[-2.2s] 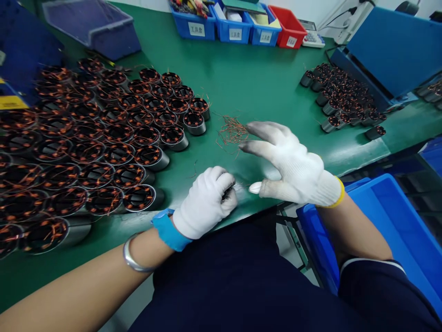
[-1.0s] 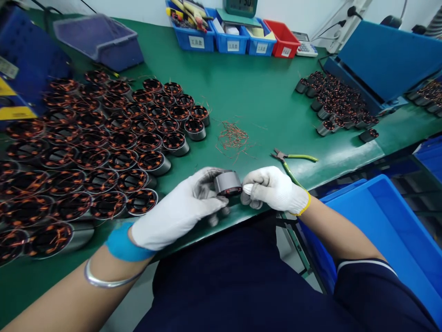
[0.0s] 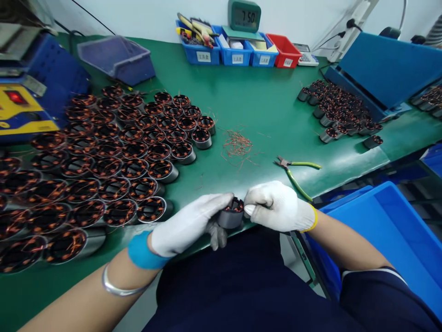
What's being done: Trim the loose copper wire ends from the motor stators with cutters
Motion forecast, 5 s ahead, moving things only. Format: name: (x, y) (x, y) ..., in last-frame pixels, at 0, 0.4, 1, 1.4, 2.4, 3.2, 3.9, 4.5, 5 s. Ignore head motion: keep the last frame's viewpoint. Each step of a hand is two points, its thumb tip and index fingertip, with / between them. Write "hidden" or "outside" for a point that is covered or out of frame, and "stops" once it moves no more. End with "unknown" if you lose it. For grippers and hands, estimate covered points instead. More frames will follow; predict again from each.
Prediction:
green-handled wire cutters: (291, 169) (291, 169) (291, 169) (291, 169) (289, 164) (285, 165) (257, 199) stops
copper-wound steel motor stator: (232, 212) (234, 208) (230, 202) (226, 200) (217, 186) stops
left hand: (234, 197)/(237, 211) (240, 206)/(243, 195) (236, 203)/(228, 200) (235, 202)/(231, 186) (228, 184)/(226, 187) (230, 182)/(230, 183) stops
right hand: (246, 212)/(250, 218) (246, 214)/(250, 216) (245, 195)/(245, 203) (247, 194)/(240, 197) (293, 177)/(301, 169) (286, 180)/(276, 161) (263, 219)/(250, 198) stops

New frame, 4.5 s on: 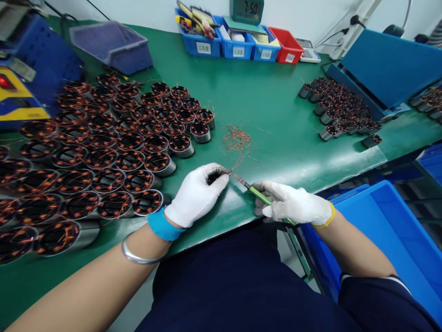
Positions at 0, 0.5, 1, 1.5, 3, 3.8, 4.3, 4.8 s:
green-handled wire cutters: (258, 194) (257, 194) (255, 188) (278, 174) (284, 170) stops
copper-wound steel motor stator: (215, 178) (215, 179) (215, 182) (221, 187) (239, 190) (234, 188) (235, 195) (237, 198)
left hand: (228, 176)/(230, 176) (229, 177)/(230, 177) (231, 181)/(222, 167) (234, 193)/(223, 176) (222, 173)/(211, 194) (237, 185)/(232, 181) (231, 175)/(227, 179) (246, 200)/(227, 166)
right hand: (259, 214)/(250, 193) (261, 217)/(251, 193) (259, 205)/(248, 188) (272, 186)/(279, 160) (238, 195)/(235, 173) unknown

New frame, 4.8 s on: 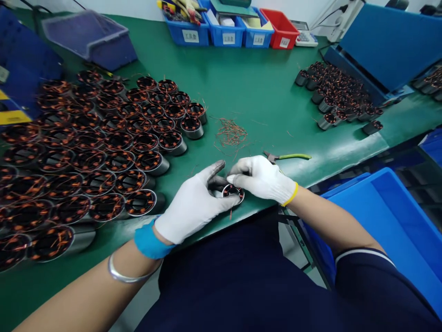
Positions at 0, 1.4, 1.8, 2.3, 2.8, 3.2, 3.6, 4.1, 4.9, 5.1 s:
green-handled wire cutters: (280, 160) (280, 165) (267, 172) (254, 173) (253, 172) (259, 173) (274, 169) (277, 160) stops
copper-wound steel motor stator: (233, 194) (233, 198) (235, 198) (235, 197) (234, 197) (234, 198) (233, 198) (250, 175) (330, 125) (330, 125)
copper-wound steel motor stator: (143, 203) (143, 203) (143, 203) (143, 203) (143, 203) (143, 203) (143, 203) (176, 195) (220, 183) (224, 178)
left hand: (242, 195)/(222, 161) (238, 185)/(226, 161) (238, 185)/(228, 159) (238, 184)/(230, 158) (237, 184)/(231, 158) (237, 184)/(230, 158) (230, 183)/(215, 150) (201, 183)/(184, 161) (219, 193)/(216, 175) (234, 190)/(219, 146)
right hand: (229, 174)/(230, 176) (291, 169)/(287, 158) (279, 174)/(260, 153) (270, 173)/(252, 158) (268, 172)/(251, 160) (271, 177)/(254, 158) (276, 175)/(274, 155) (249, 183)/(252, 172) (233, 206)/(237, 185) (231, 183)/(239, 179)

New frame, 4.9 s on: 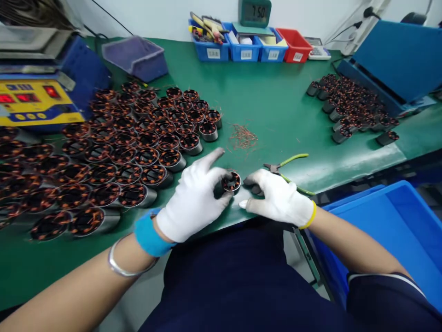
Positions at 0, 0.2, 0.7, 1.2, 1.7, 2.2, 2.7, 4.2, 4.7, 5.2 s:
copper-wound steel motor stator: (230, 183) (233, 179) (227, 181) (228, 183) (226, 183) (225, 186) (230, 188) (238, 196) (232, 198) (229, 190)
left hand: (228, 192)/(227, 175) (242, 191)/(231, 149) (241, 187)/(221, 146) (239, 187)/(217, 144) (235, 191)/(219, 146) (233, 190)/(236, 183) (232, 188)/(237, 188) unknown
right hand: (240, 205)/(245, 187) (240, 183)/(247, 181) (236, 170)/(241, 174) (230, 167)/(231, 167) (235, 197)/(233, 171) (247, 189)/(243, 186) (252, 189)/(251, 146) (249, 203)/(250, 203) (243, 197)/(244, 201) (247, 189)/(239, 191)

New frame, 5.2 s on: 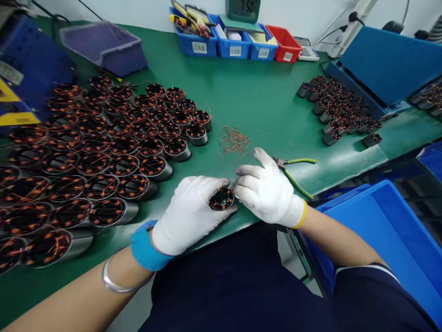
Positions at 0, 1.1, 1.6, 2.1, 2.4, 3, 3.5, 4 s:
green-handled wire cutters: (289, 166) (293, 169) (262, 191) (247, 199) (251, 196) (287, 170) stops
copper-wound steel motor stator: (222, 199) (212, 183) (213, 183) (213, 184) (213, 184) (214, 191) (229, 198) (233, 188)
left hand: (235, 204)/(229, 187) (222, 183)/(220, 186) (223, 181)/(222, 183) unknown
right hand: (241, 197)/(232, 199) (301, 180)/(303, 169) (268, 212)/(249, 189) (248, 220)/(238, 204) (255, 208)/(248, 196) (252, 197)/(255, 164) (228, 207)/(225, 179) (230, 197)/(230, 173)

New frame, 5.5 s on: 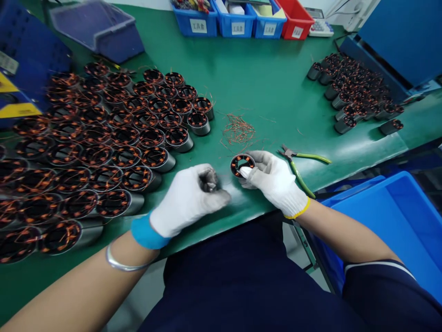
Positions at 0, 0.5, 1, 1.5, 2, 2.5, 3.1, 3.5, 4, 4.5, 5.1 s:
green-handled wire cutters: (296, 160) (296, 160) (296, 160) (296, 160) (296, 160) (296, 160) (300, 162) (305, 162) (267, 168) (258, 165) (256, 162)
copper-wound steel motor stator: (243, 168) (237, 176) (232, 175) (229, 185) (231, 188) (231, 187) (236, 186) stops
left hand: (226, 188)/(211, 192) (215, 168)/(206, 180) (241, 189)/(229, 166) (232, 185)/(234, 171) (232, 168)/(227, 162) (224, 157)/(222, 159) (239, 174)/(229, 149) (239, 172)/(234, 148) (241, 172)/(237, 147) stops
right hand: (237, 170)/(246, 158) (228, 180)/(237, 166) unknown

